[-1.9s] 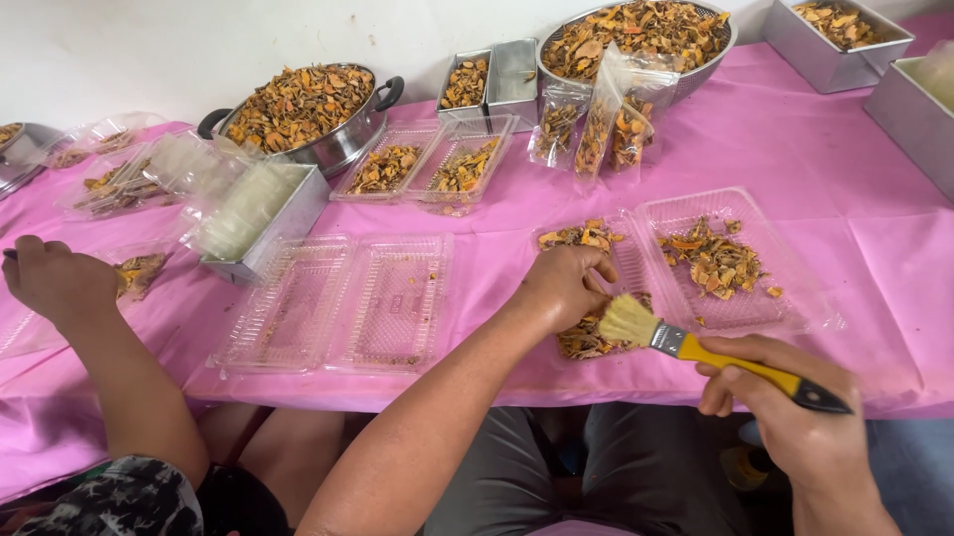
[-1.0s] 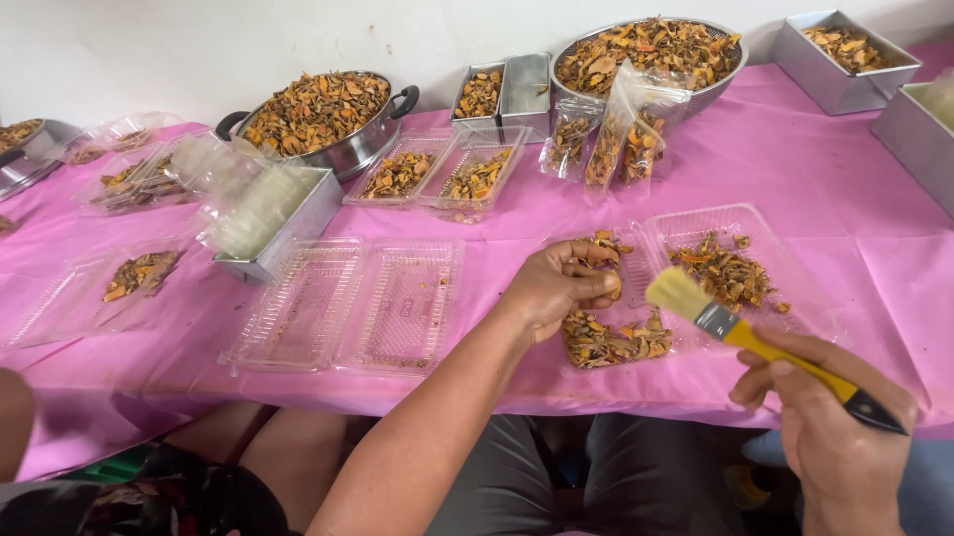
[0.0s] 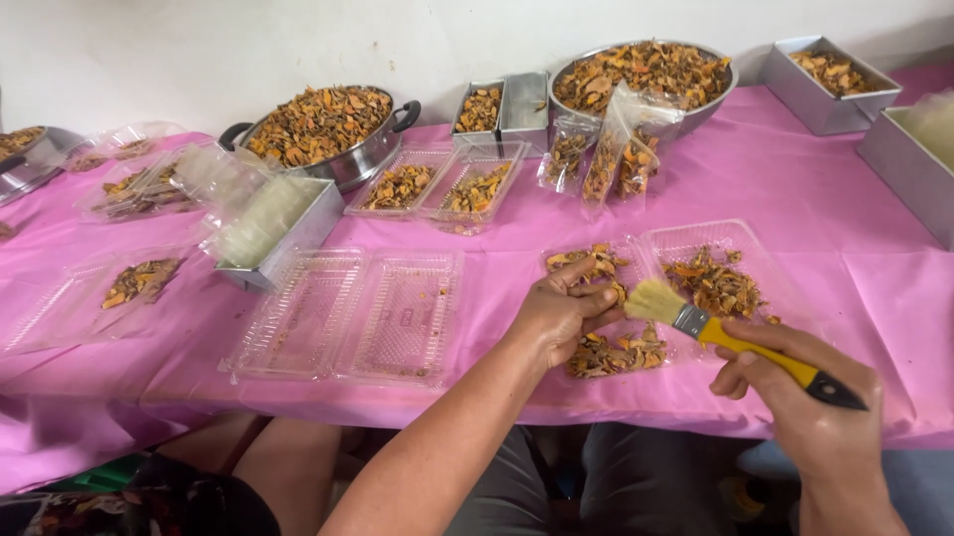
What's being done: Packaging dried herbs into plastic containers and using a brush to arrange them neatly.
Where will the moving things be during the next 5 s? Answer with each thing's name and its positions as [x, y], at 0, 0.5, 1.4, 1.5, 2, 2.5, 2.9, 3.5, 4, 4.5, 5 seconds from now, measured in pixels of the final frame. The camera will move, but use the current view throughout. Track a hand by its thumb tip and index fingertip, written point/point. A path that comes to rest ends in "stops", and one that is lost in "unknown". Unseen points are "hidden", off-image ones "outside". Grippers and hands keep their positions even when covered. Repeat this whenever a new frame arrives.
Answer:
yellow-handled paintbrush: [730, 338] [730, 349] [718, 379] [740, 370] [780, 381] [766, 377] [702, 346] stops
left hand: [613, 298]/[595, 261] [615, 304]/[603, 257] [607, 293]/[595, 246] [597, 270]/[587, 227] [582, 247]/[608, 229] [597, 319]/[602, 326] [584, 336]/[601, 345] [604, 343]/[621, 355] [595, 348]/[654, 356] [615, 354]/[616, 365] [615, 353]/[617, 357]
right hand: [743, 354]/[732, 328] [739, 360]/[725, 336] [731, 391]/[713, 367] [752, 388]/[735, 361] [790, 397]/[774, 366] [773, 393]/[760, 363] [695, 380]/[689, 354] stops

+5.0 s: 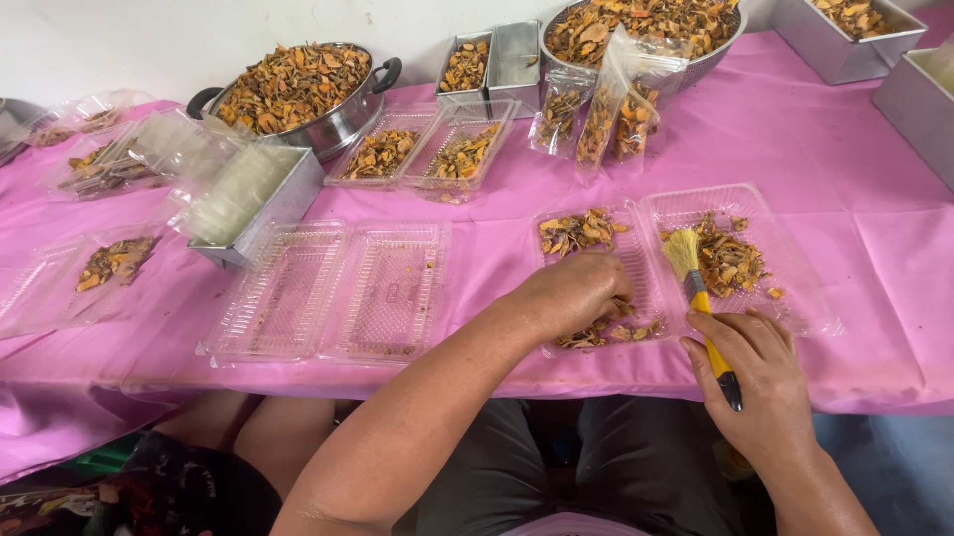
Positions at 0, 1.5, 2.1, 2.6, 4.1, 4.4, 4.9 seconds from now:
yellow-handled paintbrush: [702, 310] [707, 324] [707, 317] [753, 306] [759, 315] [690, 345] [825, 324]
left hand: [611, 319]/[613, 323] [618, 268]/[617, 263] [608, 268]/[613, 256] [621, 282]/[623, 269] [615, 258]/[613, 249] [613, 251]/[606, 238] [600, 204]/[611, 191]
right hand: [692, 347]/[689, 318] [707, 335]/[696, 314] [717, 329]/[700, 312] [756, 318]/[751, 303] [755, 317]/[748, 308] [696, 357]/[684, 341] [832, 335]/[822, 321]

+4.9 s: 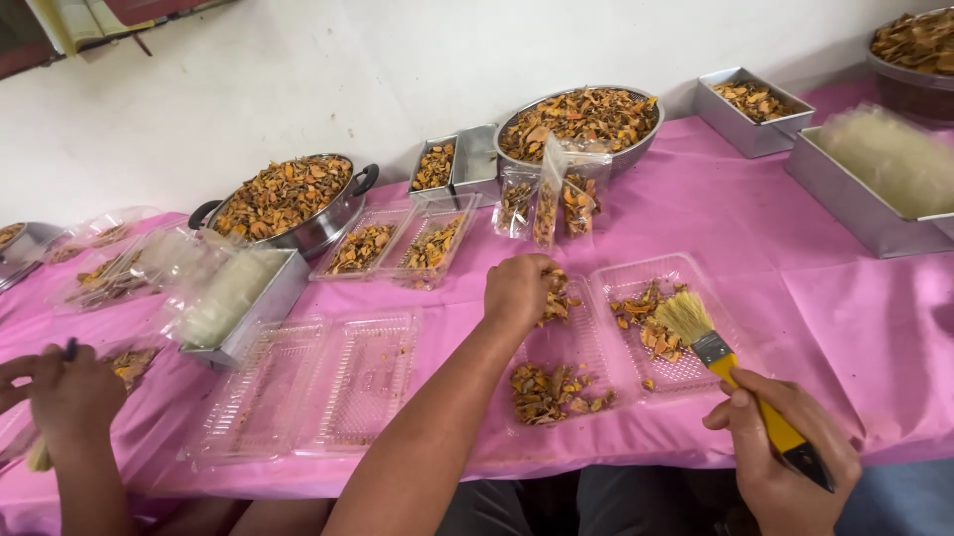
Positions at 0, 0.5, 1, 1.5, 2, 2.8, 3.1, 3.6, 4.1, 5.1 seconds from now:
yellow-handled paintbrush: [736, 380] [732, 382] [631, 380] [628, 378] [623, 378] [621, 379] [622, 379] [642, 399] [649, 407] [679, 376]
left hand: [551, 281]/[560, 268] [541, 304]/[558, 299] [546, 371]/[556, 393] [539, 378]/[563, 390] [559, 394]/[554, 391] [563, 383]/[553, 367] [538, 374]/[552, 382] [561, 376]/[566, 370] [554, 372]/[562, 358] [569, 345]/[562, 326]
right hand: [743, 390]/[734, 377] [742, 389]/[731, 380] [630, 424]/[623, 387] [626, 417]/[618, 381] [618, 414]/[612, 383] [617, 413]/[611, 382] [617, 415]/[610, 385] [641, 409]/[636, 400] [651, 409]/[650, 400] [681, 389]/[668, 374]

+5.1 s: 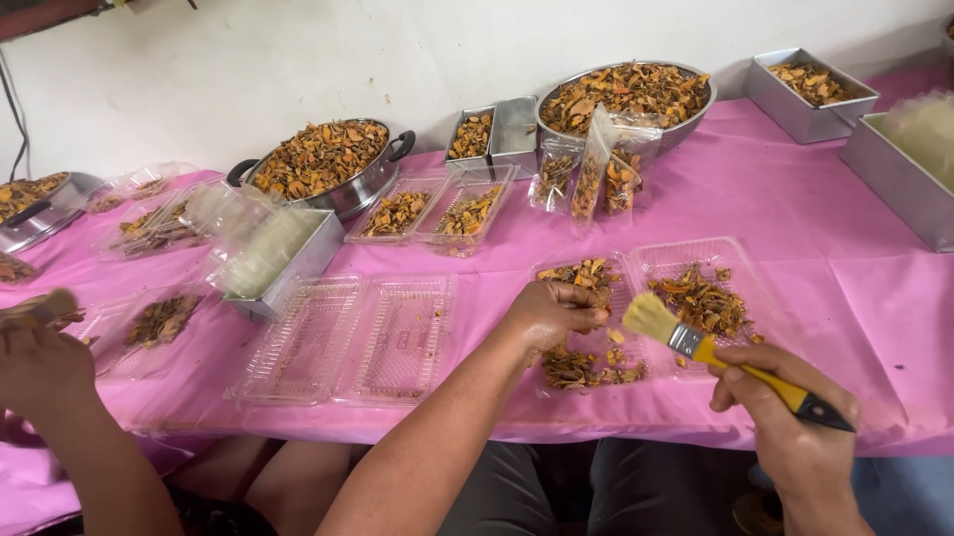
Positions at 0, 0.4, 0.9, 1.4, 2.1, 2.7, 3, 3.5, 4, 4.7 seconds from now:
yellow-handled paintbrush: [726, 359] [719, 355] [701, 385] [702, 367] [699, 377] [684, 402] [715, 373] [682, 394] [771, 387] [691, 362]
left hand: [608, 322]/[601, 304] [612, 329]/[612, 316] [605, 343]/[600, 330] [597, 348]/[602, 326] [604, 329]/[606, 309] [604, 317]/[599, 303] [602, 319]/[596, 301] [595, 316]/[593, 297] [568, 262]/[585, 263] [597, 359]/[592, 344]
right hand: [727, 372]/[714, 357] [723, 371]/[710, 355] [712, 393]/[698, 375] [711, 379]/[700, 368] [702, 392]/[693, 379] [685, 414]/[670, 398] [712, 384]/[702, 371] [683, 406]/[670, 392] [774, 394]/[761, 384] [681, 397]/[678, 365]

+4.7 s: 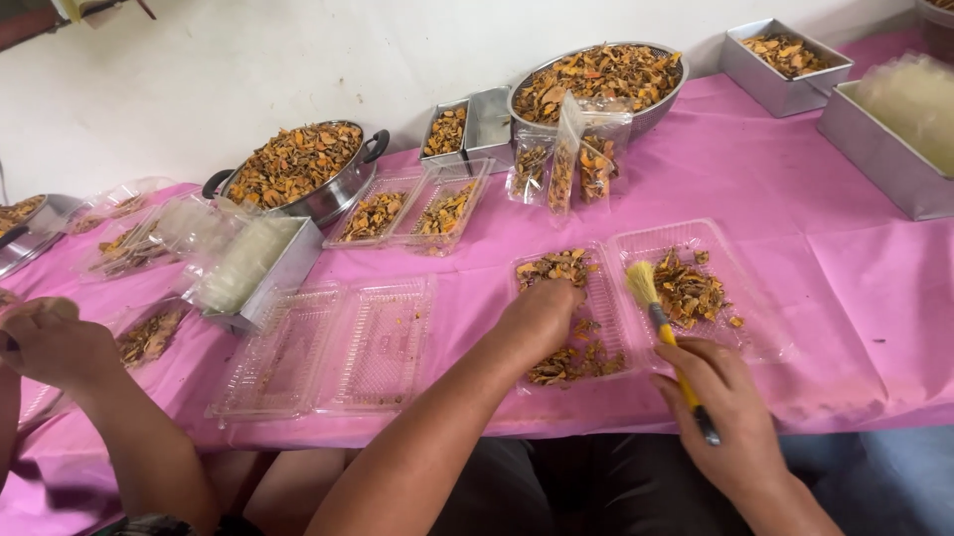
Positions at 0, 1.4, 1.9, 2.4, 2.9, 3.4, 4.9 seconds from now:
yellow-handled paintbrush: [669, 345] [659, 346] [659, 343] [658, 341] [690, 353] [665, 366] [672, 344]
left hand: [580, 347]/[575, 333] [591, 367]/[603, 374] [583, 372]/[600, 372] [563, 364]/[583, 374] [577, 336]/[592, 329] [579, 312]/[581, 297] [574, 317]/[575, 305]
right hand: [662, 382]/[657, 349] [650, 376]/[649, 348] [650, 377]/[649, 348] [649, 375]/[649, 347] [688, 376]/[687, 354] [674, 381]/[659, 356] [682, 361]/[665, 342]

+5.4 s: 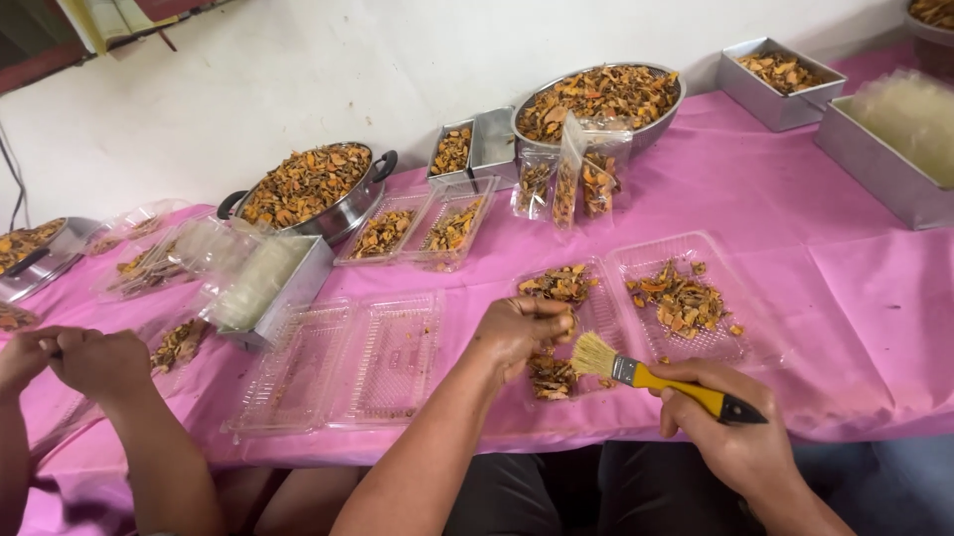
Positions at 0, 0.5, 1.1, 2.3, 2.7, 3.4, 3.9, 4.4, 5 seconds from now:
yellow-handled paintbrush: [659, 381] [738, 385] [733, 380] [642, 364] [633, 362] [629, 364] [631, 365] [634, 365] [687, 396]
left hand: [568, 324]/[568, 310] [578, 267]/[592, 276] [568, 286]/[582, 295] [532, 371]/[536, 360] [535, 352]/[546, 338] [530, 379]/[582, 363] [541, 373]/[582, 357] [530, 378]/[546, 386] [549, 372]/[583, 344]
right hand: [674, 401]/[656, 377] [745, 397]/[732, 373] [740, 395]/[728, 373] [633, 394]/[632, 370] [628, 390]/[622, 368] [624, 388]/[618, 371] [627, 389]/[619, 372] [630, 390]/[621, 374] [680, 416]/[681, 388]

